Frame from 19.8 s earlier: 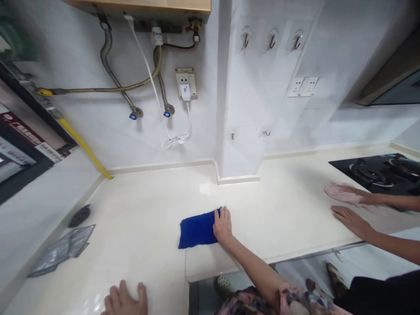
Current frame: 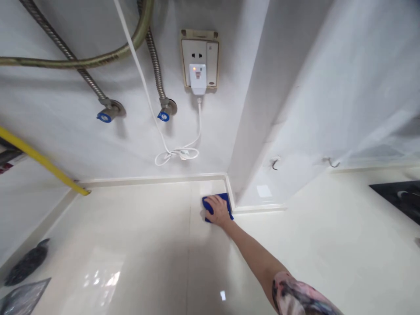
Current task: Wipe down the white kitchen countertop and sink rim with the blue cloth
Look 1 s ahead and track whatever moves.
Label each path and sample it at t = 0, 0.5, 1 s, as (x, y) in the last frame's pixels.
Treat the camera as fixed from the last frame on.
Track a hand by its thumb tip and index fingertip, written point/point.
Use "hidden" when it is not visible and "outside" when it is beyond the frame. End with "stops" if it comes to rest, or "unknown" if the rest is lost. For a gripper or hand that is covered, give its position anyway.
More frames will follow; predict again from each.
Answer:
blue cloth: (217, 207) (217, 189) (234, 279)
right hand: (207, 212)/(204, 201) (208, 191)/(208, 185) (226, 297)/(214, 277)

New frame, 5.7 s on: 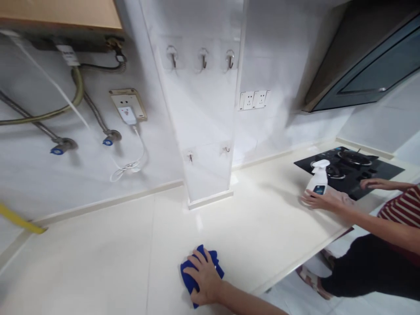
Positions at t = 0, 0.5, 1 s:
blue cloth: (201, 274) (237, 278) (221, 274)
right hand: (192, 293)/(183, 270) (237, 293)/(224, 270) (210, 276)/(210, 256)

